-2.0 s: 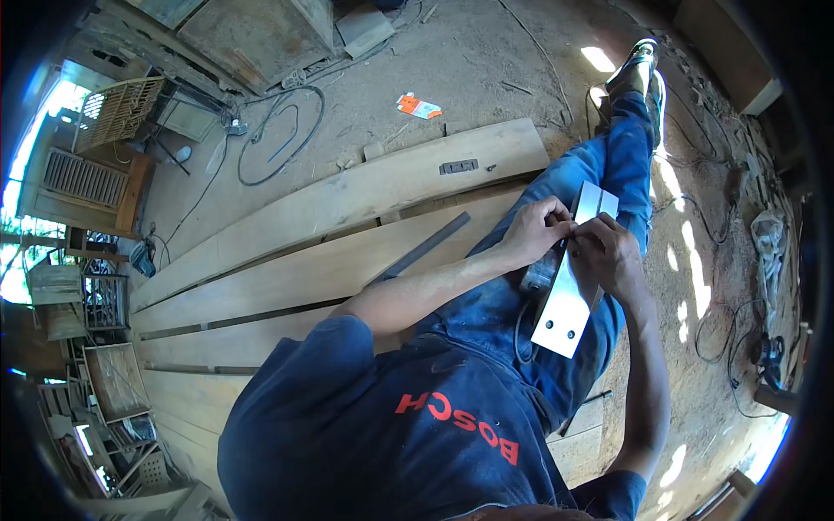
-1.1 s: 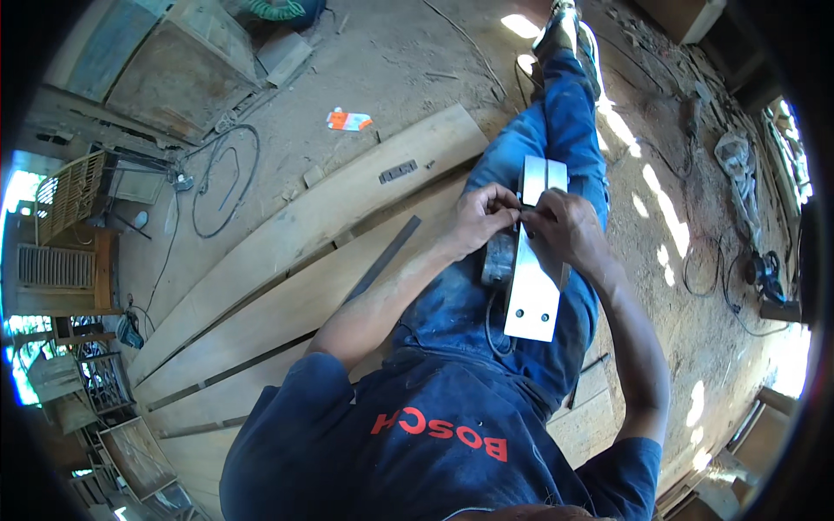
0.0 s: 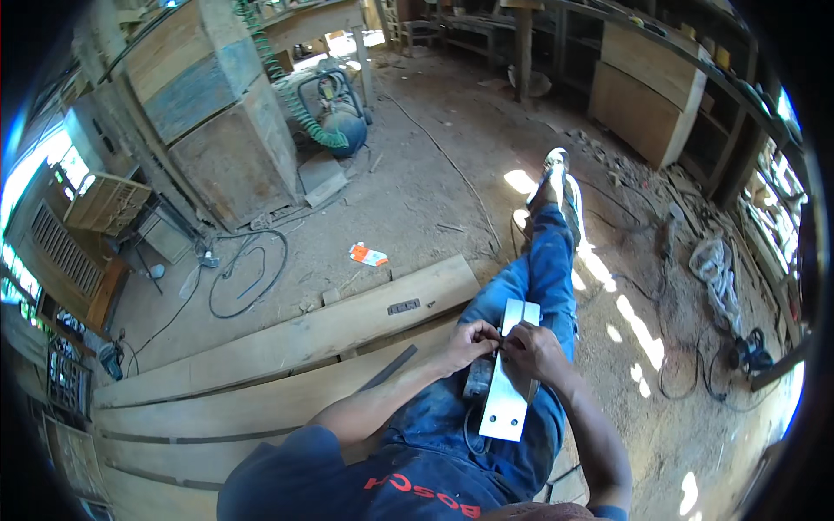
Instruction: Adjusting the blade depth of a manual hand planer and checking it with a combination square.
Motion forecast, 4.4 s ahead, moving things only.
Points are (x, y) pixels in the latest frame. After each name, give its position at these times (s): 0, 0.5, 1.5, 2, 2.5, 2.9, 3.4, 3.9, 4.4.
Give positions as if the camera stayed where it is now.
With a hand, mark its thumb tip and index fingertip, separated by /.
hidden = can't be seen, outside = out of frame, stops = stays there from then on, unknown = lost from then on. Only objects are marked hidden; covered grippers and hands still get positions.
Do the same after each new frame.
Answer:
small dark bolt: (431, 303) (431, 303) (431, 303) (431, 303) (431, 303) (431, 303) (431, 303) (446, 304) (521, 327)
left hand: (496, 348)/(499, 341) (492, 348)/(496, 342) (493, 349)/(493, 342) (500, 344)/(496, 341) (503, 338)/(500, 338) (403, 331)/(399, 325) (416, 314)/(414, 308) (444, 309)/(441, 308) (520, 329)/(518, 333)
right hand: (507, 349)/(513, 348) (505, 348)/(510, 345) (511, 352)/(513, 347) (534, 354)/(532, 351) (533, 356)/(533, 353) (536, 364)/(532, 360) (551, 357)/(545, 350) (574, 348)/(572, 335) (519, 343)/(520, 324)

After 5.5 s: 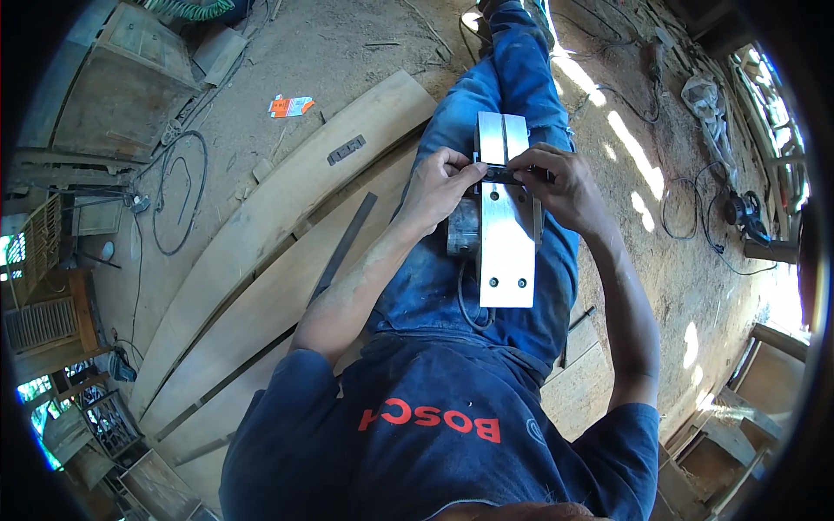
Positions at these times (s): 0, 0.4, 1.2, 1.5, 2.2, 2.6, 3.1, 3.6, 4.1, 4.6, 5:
left hand: (481, 168)/(469, 172) (482, 169)/(472, 171) (470, 168)/(468, 166) (470, 179)/(471, 167) (474, 179)/(476, 171) (472, 179)/(475, 171) (470, 176)/(474, 168) (473, 155)/(474, 146) (503, 167)/(499, 164) (496, 172)/(487, 167) (493, 181)/(497, 175)
right hand: (520, 179)/(513, 172) (518, 178)/(509, 172) (511, 174)/(512, 175) (514, 176)/(514, 177) (509, 174)/(522, 173) (508, 169)/(521, 173) (502, 173)/(522, 179) (494, 172)/(512, 174) (571, 140)/(565, 174) (561, 170)/(553, 191) (560, 174)/(554, 190)

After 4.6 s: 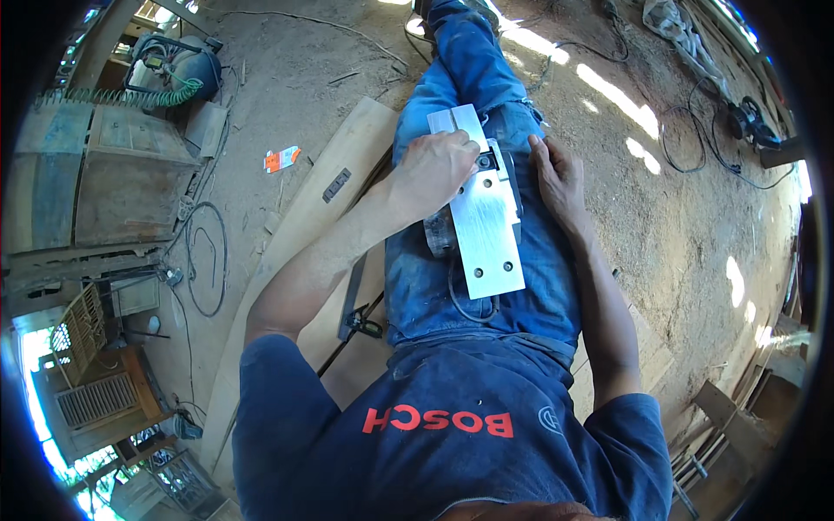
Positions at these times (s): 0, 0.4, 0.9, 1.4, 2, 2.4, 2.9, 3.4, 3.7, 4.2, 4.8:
left hand: (469, 166)/(460, 163) (466, 175)/(470, 168) (443, 182)/(446, 176) (446, 187)/(448, 173) (446, 185)/(449, 173) (450, 182)/(454, 171) (453, 182)/(452, 171) (446, 170)/(449, 162) (443, 167)/(448, 159) (440, 161)/(445, 152) (440, 159)/(444, 152)
right hand: (533, 142)/(535, 165) (533, 147)/(534, 164) (482, 168)/(477, 161) (477, 170)/(484, 170) (477, 169)/(488, 165) (478, 167)/(488, 160) (478, 166)/(491, 165) (467, 170)/(477, 164) (463, 169)/(476, 160) (454, 170)/(469, 161) (460, 167)/(472, 160)

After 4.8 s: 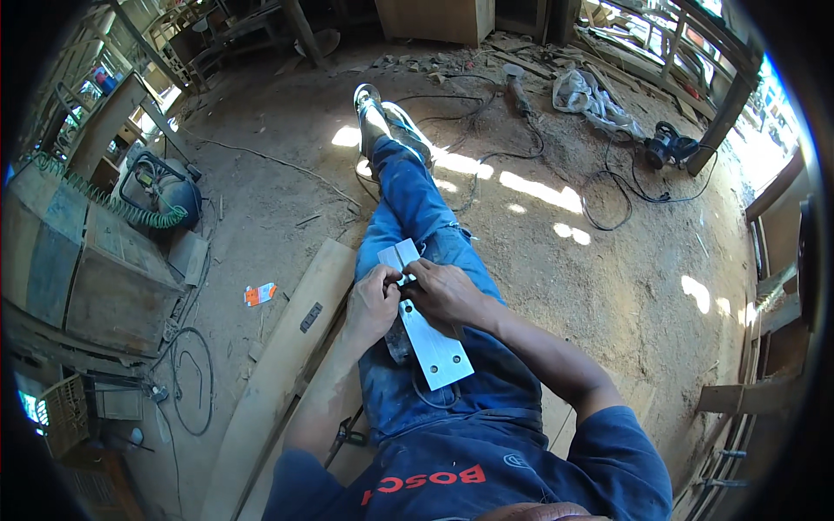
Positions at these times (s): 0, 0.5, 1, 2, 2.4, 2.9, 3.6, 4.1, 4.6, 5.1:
left hand: (391, 285)/(394, 278) (396, 284)/(398, 279) (395, 285)/(398, 280) (417, 287)/(409, 283) (413, 286)/(404, 284) (417, 289)/(409, 287) (411, 281)/(409, 279) (416, 286)/(415, 285) stops
right hand: (408, 288)/(417, 281) (407, 288)/(417, 281) (409, 287)/(419, 283) (457, 269)/(460, 274) (455, 277)/(458, 279) (458, 277)/(462, 280) (464, 273)/(464, 276) (469, 271)/(466, 276) (469, 272)/(469, 277) (459, 268)/(460, 271)

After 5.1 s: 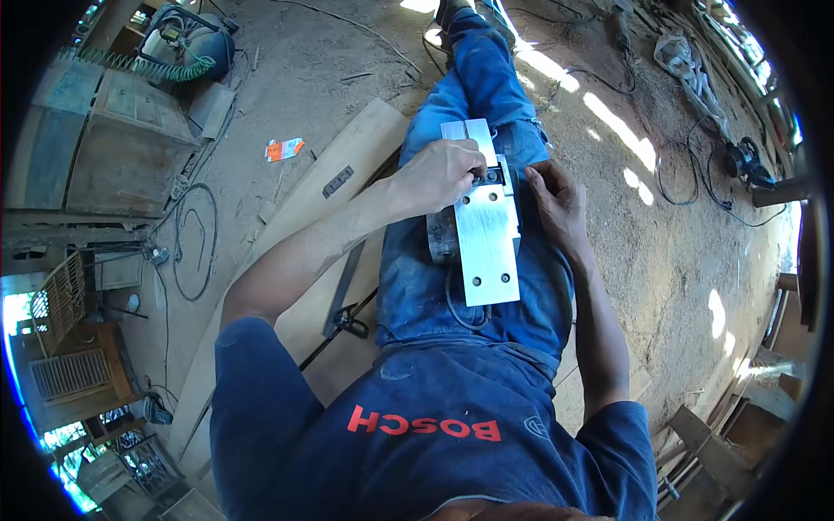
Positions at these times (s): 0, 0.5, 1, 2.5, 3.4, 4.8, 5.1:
combination square: (344, 284) (344, 284) (344, 284) (344, 284) (344, 284) (368, 212) (433, 227)
left hand: (477, 176)/(475, 173) (480, 176)/(473, 179) (475, 174)/(472, 173) (473, 172)/(474, 168) (401, 200)/(400, 191) (367, 201)/(371, 194) (421, 199)/(427, 193)
right hand: (528, 174)/(527, 178) (519, 174)/(518, 174) (503, 179)/(498, 171) (501, 174)/(501, 171) (509, 174)/(513, 174) (473, 196)/(460, 179) (502, 327)/(485, 233)

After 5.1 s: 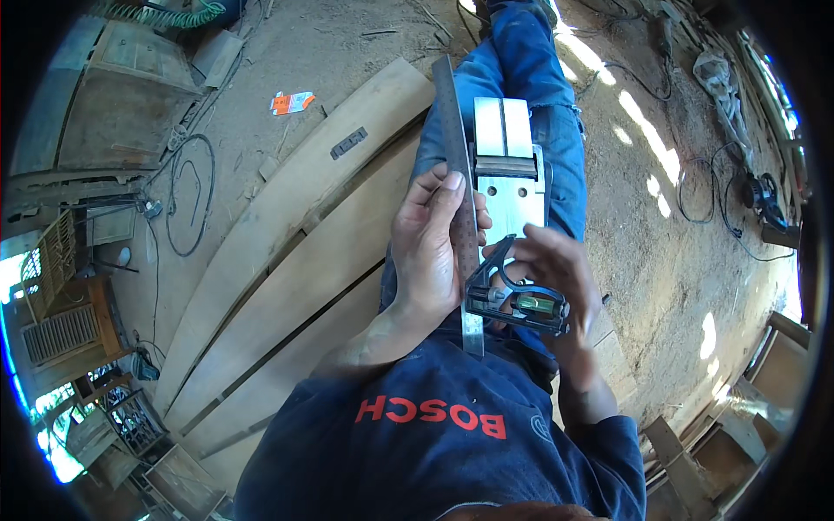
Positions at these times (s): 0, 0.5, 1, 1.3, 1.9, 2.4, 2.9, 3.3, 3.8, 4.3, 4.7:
combination square: (463, 215) (472, 188) (518, 189) (543, 180) (631, 196) (616, 142) (597, 116) (593, 119) (589, 106) (593, 114) (629, 127)
left hand: (453, 181)/(459, 173) (459, 193)/(466, 175) (505, 198)/(514, 165) (530, 197)/(543, 168) (489, 184)/(483, 178) (503, 174)/(489, 173) (505, 171)/(492, 177) stops
right hand: (527, 342)/(519, 232) (470, 315)/(480, 240) (529, 313)/(505, 258) (548, 275)/(525, 235) (612, 212)/(605, 192) (587, 162)/(588, 140) (560, 158)/(555, 138) (556, 157)/(552, 140) (549, 161)/(545, 143) (548, 158)/(543, 139) (583, 160)/(581, 144)

